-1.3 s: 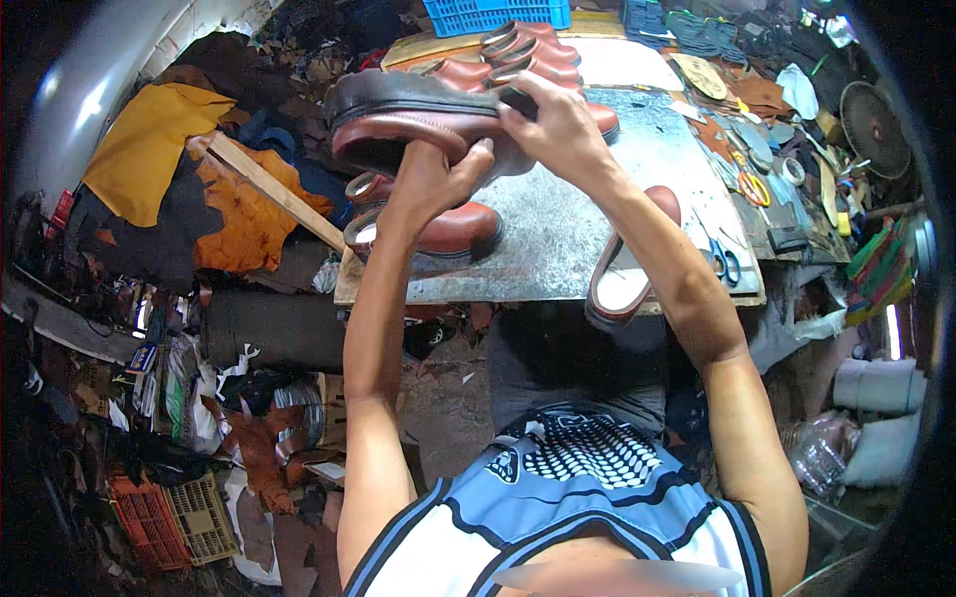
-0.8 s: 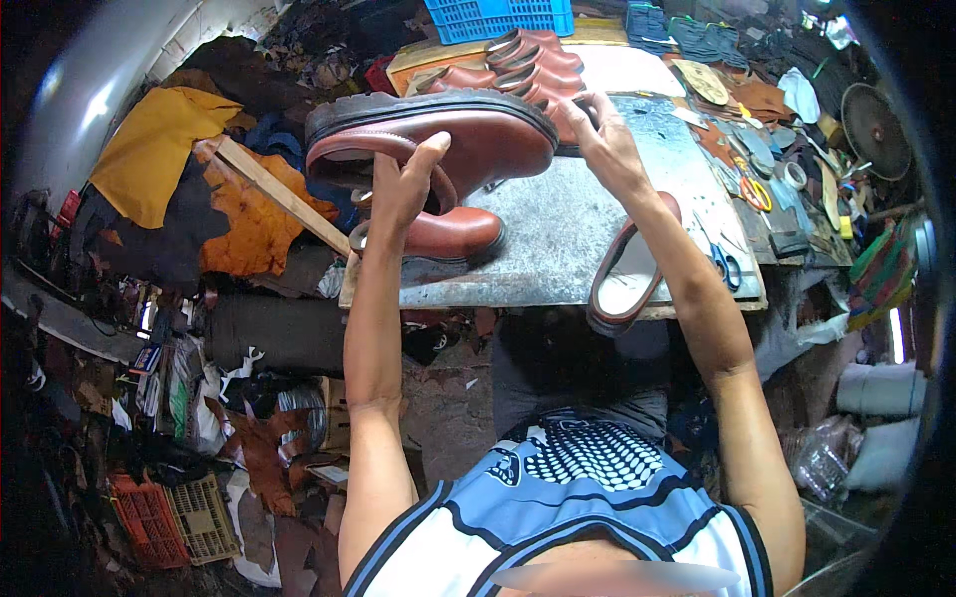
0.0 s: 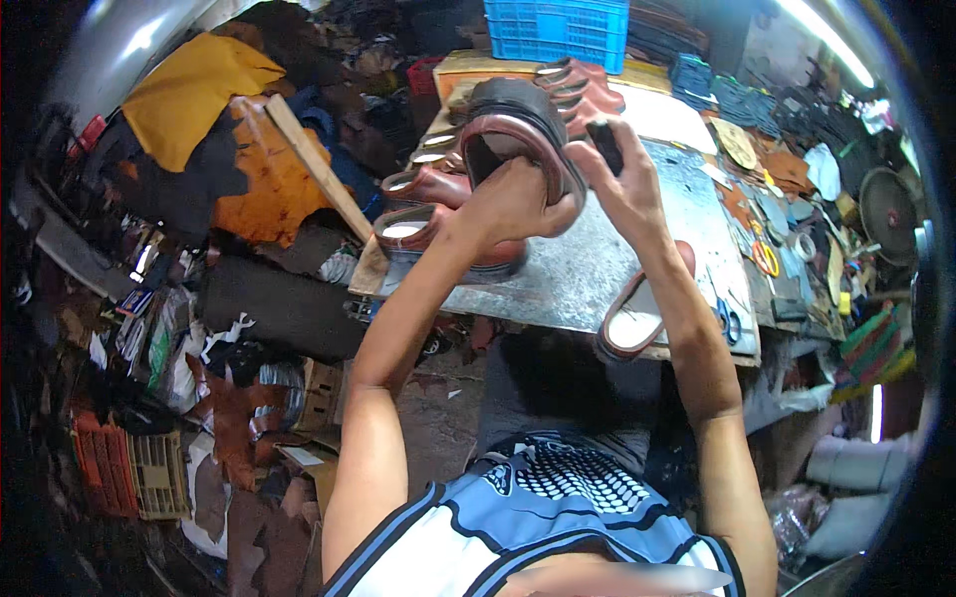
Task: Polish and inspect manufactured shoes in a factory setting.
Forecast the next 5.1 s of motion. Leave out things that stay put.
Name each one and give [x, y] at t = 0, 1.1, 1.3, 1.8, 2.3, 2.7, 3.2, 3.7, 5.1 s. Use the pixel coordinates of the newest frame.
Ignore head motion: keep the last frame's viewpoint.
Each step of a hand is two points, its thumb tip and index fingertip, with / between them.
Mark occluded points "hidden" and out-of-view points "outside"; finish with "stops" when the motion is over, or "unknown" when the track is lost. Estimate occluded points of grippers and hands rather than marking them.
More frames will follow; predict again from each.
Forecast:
reddish-brown leather clog: [515, 146] [502, 106] [478, 62] [456, 57] [460, 51] [461, 49] [454, 50] [451, 52] [440, 50]
small black lighter: [605, 146] [651, 136] [641, 68] [593, 41] [593, 41] [599, 43] [593, 48] [631, 101] hidden
left hand: [567, 205]/[552, 190] [541, 53]/[579, 68] [523, 6]/[564, 32] [508, 8]/[544, 35] [523, 12]/[557, 39] [523, 10]/[557, 40] [526, 14]/[557, 43] [498, 18]/[541, 43] [565, 91]/[551, 101]
right hand: [566, 151]/[582, 126] [661, 106]/[634, 114] [645, 38]/[625, 71] [600, 21]/[598, 51] [601, 18]/[605, 56] [605, 22]/[603, 59] [600, 24]/[602, 61] [606, 83]/[614, 96] [598, 59]/[599, 77]

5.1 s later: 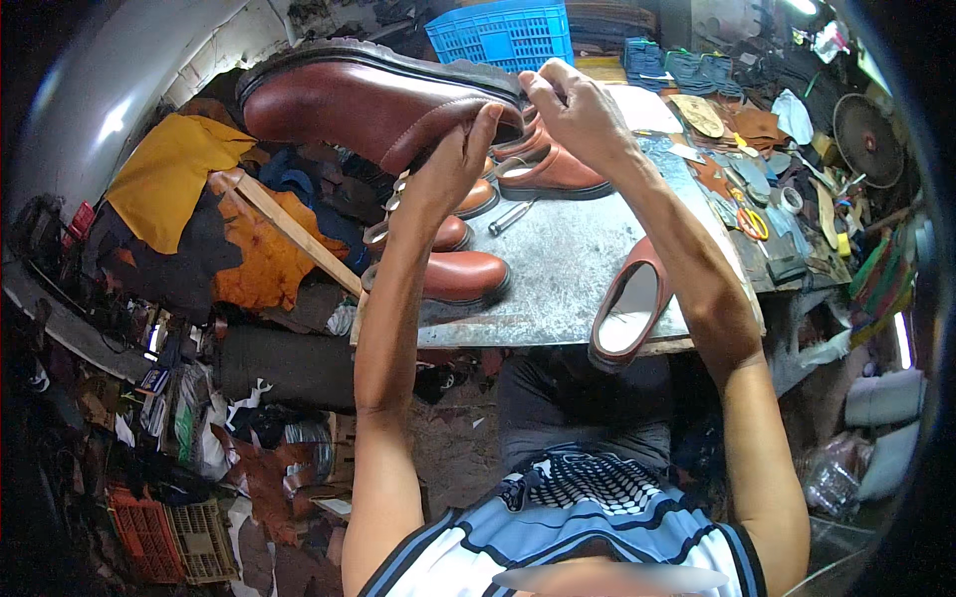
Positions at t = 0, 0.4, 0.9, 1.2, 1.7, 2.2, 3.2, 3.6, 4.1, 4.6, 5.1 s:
reddish-brown leather clog: [376, 107] [377, 103] [491, 208] [519, 273] [518, 287] [542, 288] [563, 301] [558, 301] [573, 304] [576, 306] [683, 211]
reddish-brown leather clog: [632, 301] [632, 301] [632, 301] [632, 301] [632, 301] [632, 301] [674, 308] [669, 307] [629, 295] [629, 280] [719, 192]
small black lighter: hidden hidden [594, 248] [580, 326] [565, 344] [606, 388] hidden hidden [656, 384] [608, 311] [732, 183]
left hand: [499, 118]/[494, 128] [482, 147]/[501, 116] [526, 261]/[525, 261] [531, 294]/[523, 311] [512, 303]/[504, 316] [550, 319]/[547, 308] [574, 373]/[572, 346] [574, 389]/[563, 358] [583, 405]/[576, 365] [547, 413]/[548, 404] [545, 449]/[542, 441]
right hand: [523, 77]/[533, 93] [499, 77]/[512, 80] [573, 253]/[576, 237] [565, 332]/[572, 304] [554, 357]/[556, 325] [584, 391]/[597, 362] [677, 393]/[704, 352] [666, 394]/[701, 347] [632, 383]/[656, 340] [598, 315]/[627, 295] [711, 190]/[714, 190]

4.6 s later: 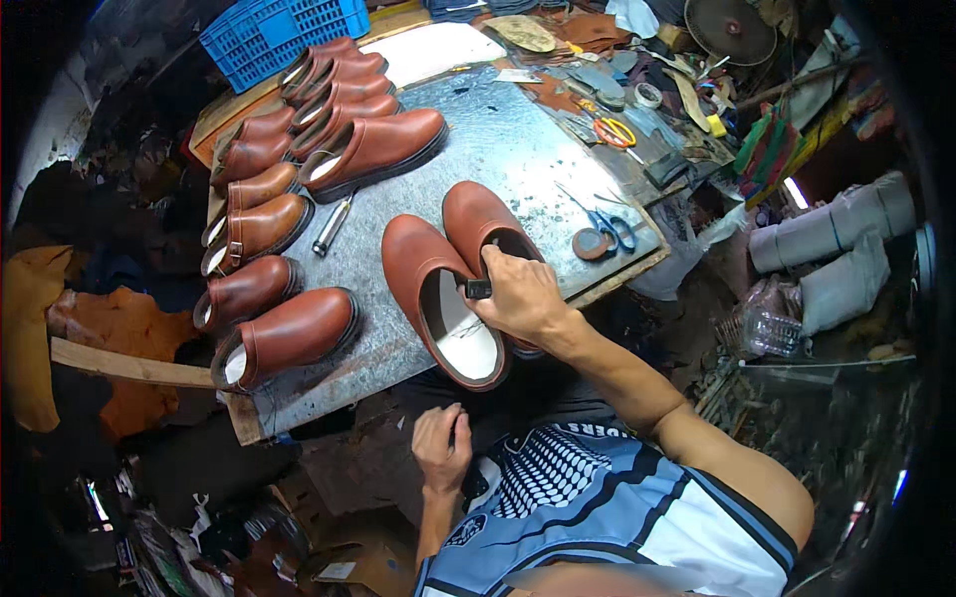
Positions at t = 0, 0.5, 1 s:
reddish-brown leather clog: [441, 298] [529, 144] [498, 108]
reddish-brown leather clog: [490, 246] [565, 109] [535, 95]
small black lighter: [478, 290] [582, 98] [522, 75]
left hand: [461, 414]/[458, 406] [476, 426]/[470, 419] [474, 429]/[466, 423]
right hand: [468, 299]/[494, 264] [559, 112]/[561, 111] [514, 83]/[521, 77]

